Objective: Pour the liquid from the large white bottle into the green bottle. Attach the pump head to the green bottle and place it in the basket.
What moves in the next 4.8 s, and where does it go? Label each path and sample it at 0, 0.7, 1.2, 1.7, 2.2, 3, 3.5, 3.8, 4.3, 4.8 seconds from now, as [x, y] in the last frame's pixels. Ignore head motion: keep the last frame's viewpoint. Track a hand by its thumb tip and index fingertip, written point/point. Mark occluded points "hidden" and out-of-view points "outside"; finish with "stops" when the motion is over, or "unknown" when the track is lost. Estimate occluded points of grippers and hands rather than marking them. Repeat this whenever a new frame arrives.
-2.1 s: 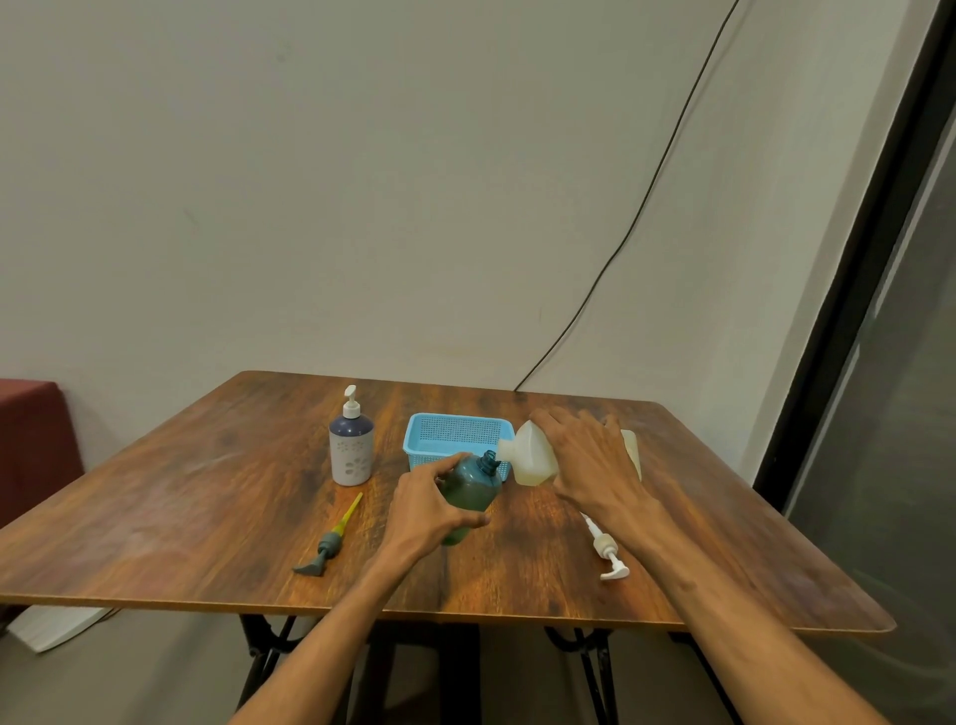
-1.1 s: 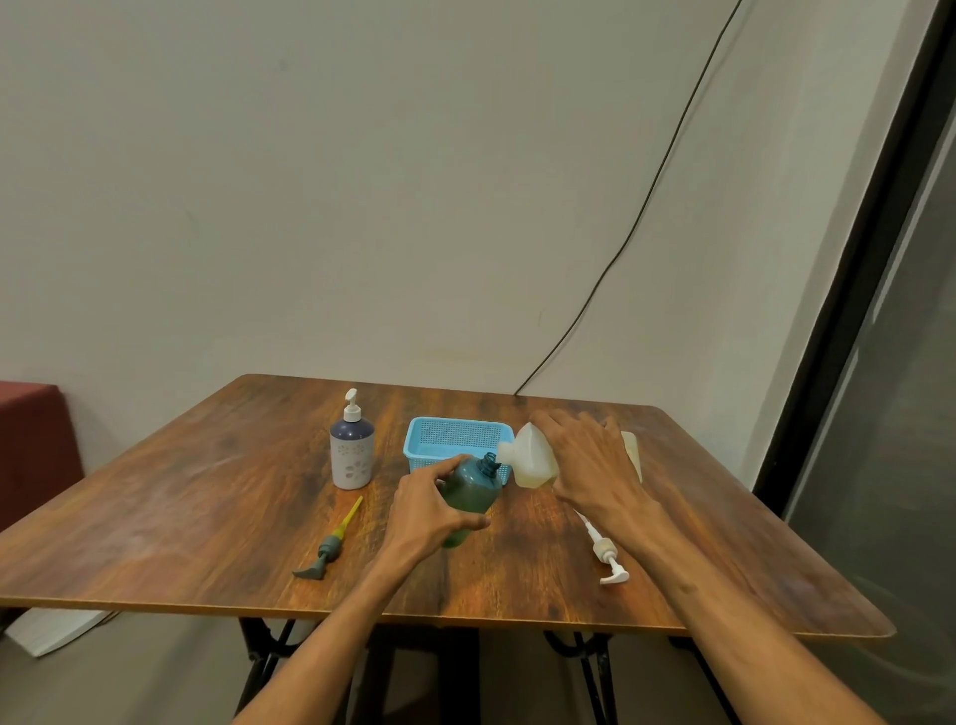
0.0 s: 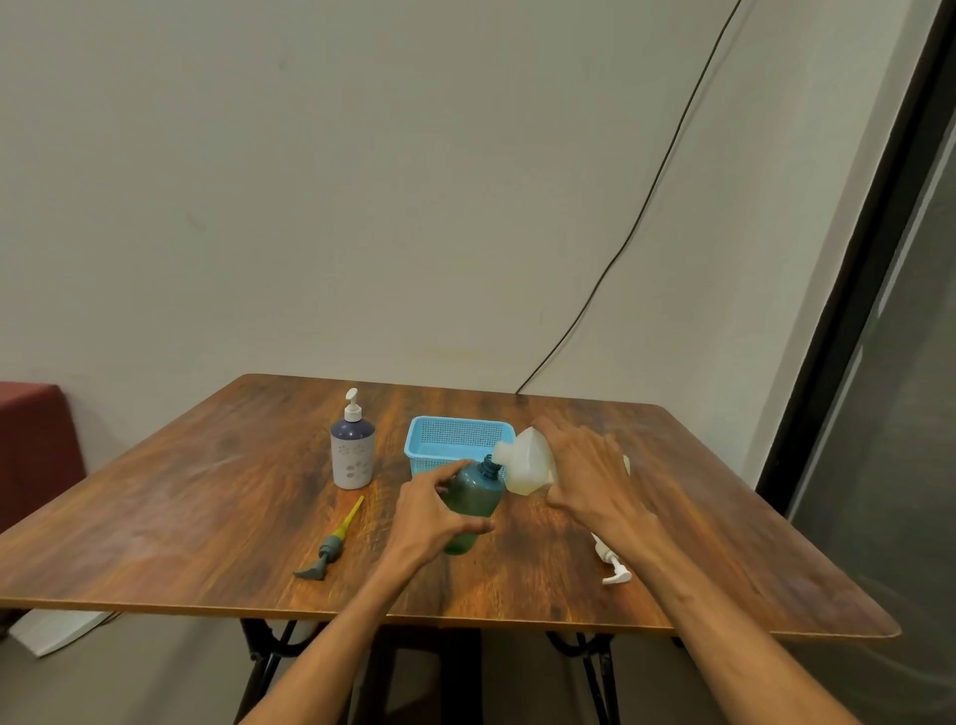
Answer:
green bottle: [471, 501] [441, 497] [437, 509] [438, 518] stops
large white bottle: [541, 463] [538, 498] [540, 509] [547, 514] stops
dark green pump head with yellow tube: [332, 547] [332, 547] [332, 547] [332, 547] [332, 547] [332, 544] [336, 497] [371, 438] [394, 411] [427, 439]
left hand: [494, 522]/[467, 460] [473, 507]/[434, 461] [464, 528]/[428, 479] [465, 535]/[433, 490] [471, 539]/[431, 485] [353, 550]/[329, 525] [355, 503]/[337, 488] [388, 443]/[376, 431] [418, 416]/[394, 416] [439, 459]/[424, 454]
right hand: [531, 487]/[533, 431] [510, 512]/[547, 464] [512, 512]/[554, 474] [519, 514]/[565, 479] [529, 505]/[591, 468] [410, 535]/[458, 492] stops

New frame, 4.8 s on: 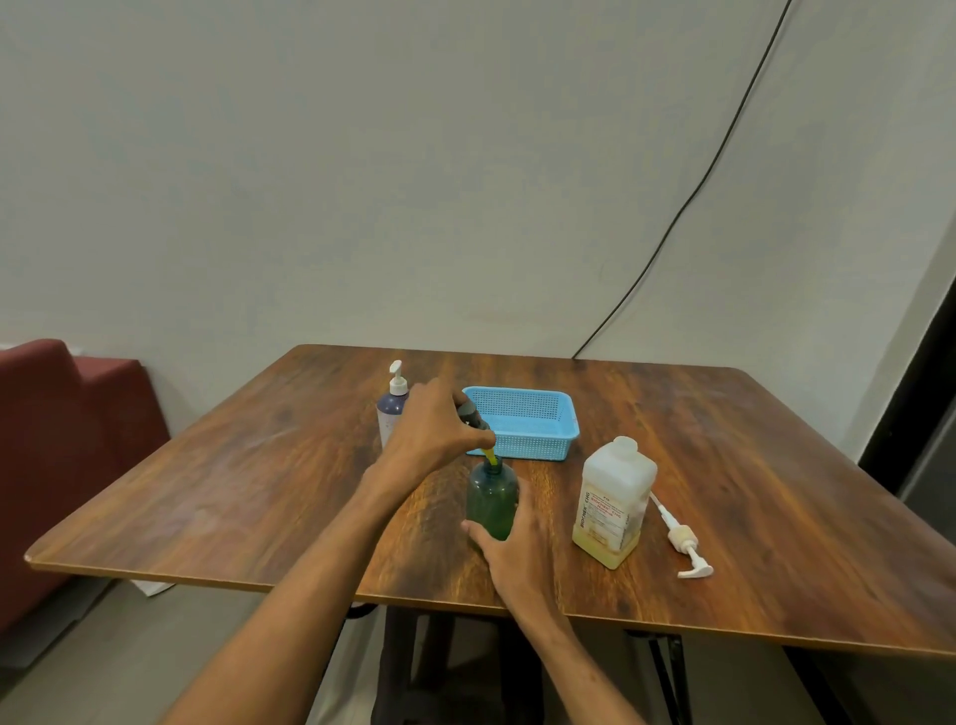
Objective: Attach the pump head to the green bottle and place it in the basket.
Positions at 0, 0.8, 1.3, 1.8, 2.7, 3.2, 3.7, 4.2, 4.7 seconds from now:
dark green pump head with yellow tube: [474, 419] [490, 444] stops
left hand: [488, 440]/[471, 434] [504, 461]/[492, 454] [515, 463]/[497, 441] [502, 456]/[489, 431] [496, 468]/[487, 433] [499, 470]/[488, 430] [501, 469]/[495, 433] [500, 467]/[497, 438] [504, 469]/[498, 444]

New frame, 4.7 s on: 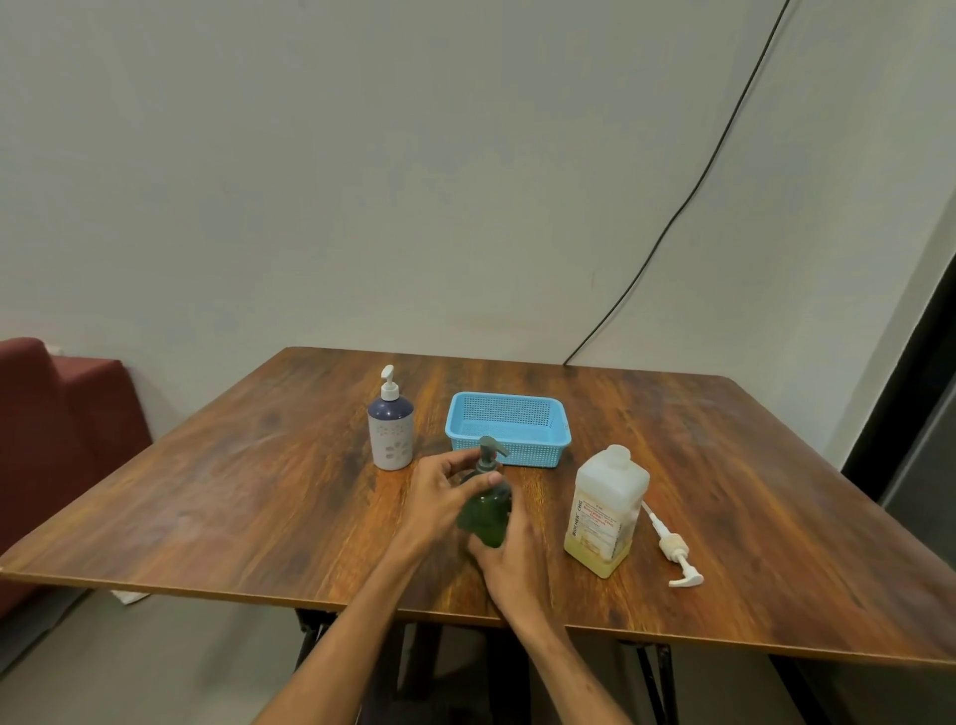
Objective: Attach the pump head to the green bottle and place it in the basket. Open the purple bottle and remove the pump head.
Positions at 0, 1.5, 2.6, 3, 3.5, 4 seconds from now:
green bottle: [485, 511] [474, 407] stops
dark green pump head with yellow tube: [488, 456] [480, 373] stops
purple bottle: [390, 433] [390, 433] [394, 432] [406, 438] [457, 485] [493, 517]
white pump head: [388, 384] [388, 384] [388, 385] [400, 386] [452, 432] [495, 467]
left hand: [497, 477]/[491, 452] [423, 427]/[422, 411] [418, 430]/[372, 400] [426, 430]/[394, 396] [482, 489]/[448, 439] [529, 530]/[490, 470]
right hand: [457, 534]/[499, 479] [453, 419]/[488, 397] [448, 467]/[460, 448] [457, 467]/[469, 447] [473, 521]/[506, 467] [471, 557]/[514, 490]

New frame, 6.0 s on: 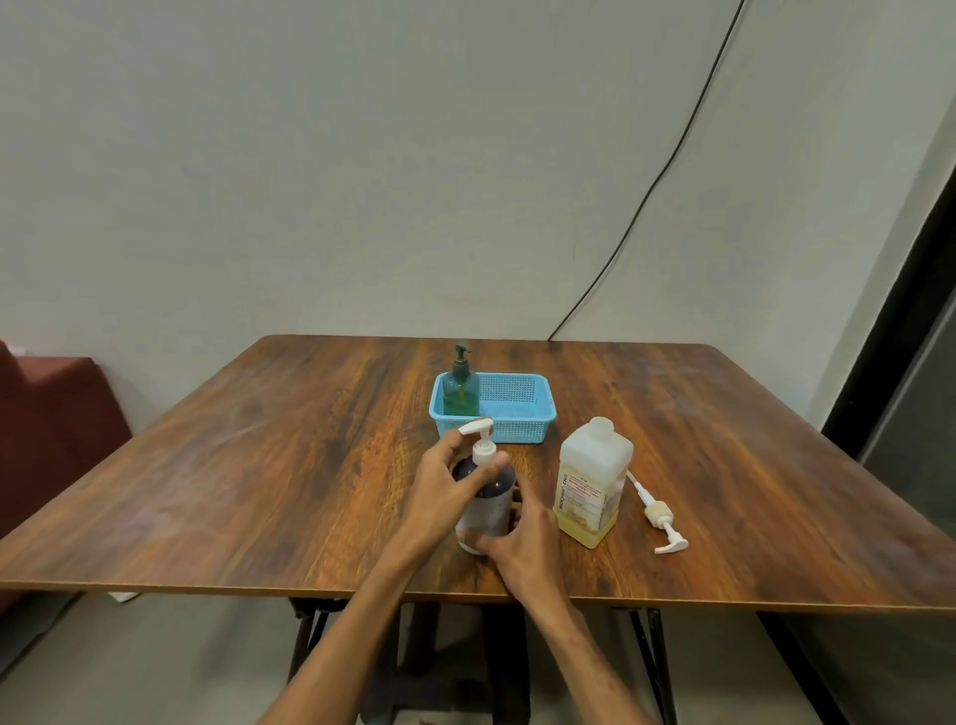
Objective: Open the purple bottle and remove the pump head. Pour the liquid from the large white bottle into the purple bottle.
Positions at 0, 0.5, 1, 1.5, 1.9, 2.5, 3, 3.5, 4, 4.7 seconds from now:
large white bottle: [592, 483] [592, 483] [592, 483] [592, 483] [592, 483] [592, 483] [592, 483] [592, 483] [590, 477] [568, 446]
white pump head: [482, 442] [486, 443] [474, 396] [454, 361] [374, 409] [396, 509] [402, 508] [413, 515] stops
left hand: [503, 456]/[489, 421] [490, 455]/[485, 428] [485, 405]/[471, 389] [463, 374]/[445, 353] [386, 419]/[365, 401] [406, 507]/[399, 503] [421, 515]/[403, 491] [465, 510]/[433, 465] [523, 516]/[466, 452] [519, 514]/[470, 456]
right hand: [457, 533]/[499, 468] [457, 531]/[497, 470] [456, 534]/[499, 471] [456, 536]/[498, 471] [454, 536]/[501, 470] [456, 536]/[502, 471] [451, 536]/[501, 473] [544, 500]/[567, 478] [562, 491]/[618, 440] [551, 479]/[571, 416]

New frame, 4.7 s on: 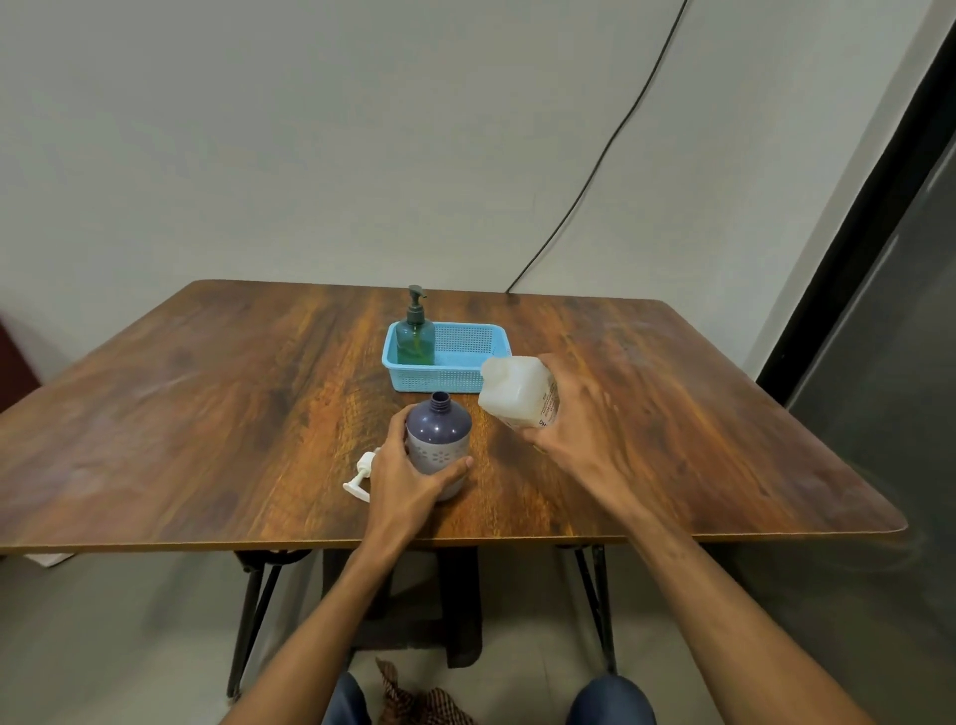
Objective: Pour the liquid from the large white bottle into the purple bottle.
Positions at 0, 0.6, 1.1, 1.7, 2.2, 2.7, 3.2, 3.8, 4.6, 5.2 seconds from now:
large white bottle: [526, 393] [504, 385] [503, 386] [500, 385] [502, 386] [505, 385] [508, 382] stops
right hand: [509, 426]/[529, 362] [519, 418]/[506, 352] [520, 421]/[504, 354] [526, 425]/[503, 357] [528, 426]/[503, 356] [533, 423]/[507, 355] stops

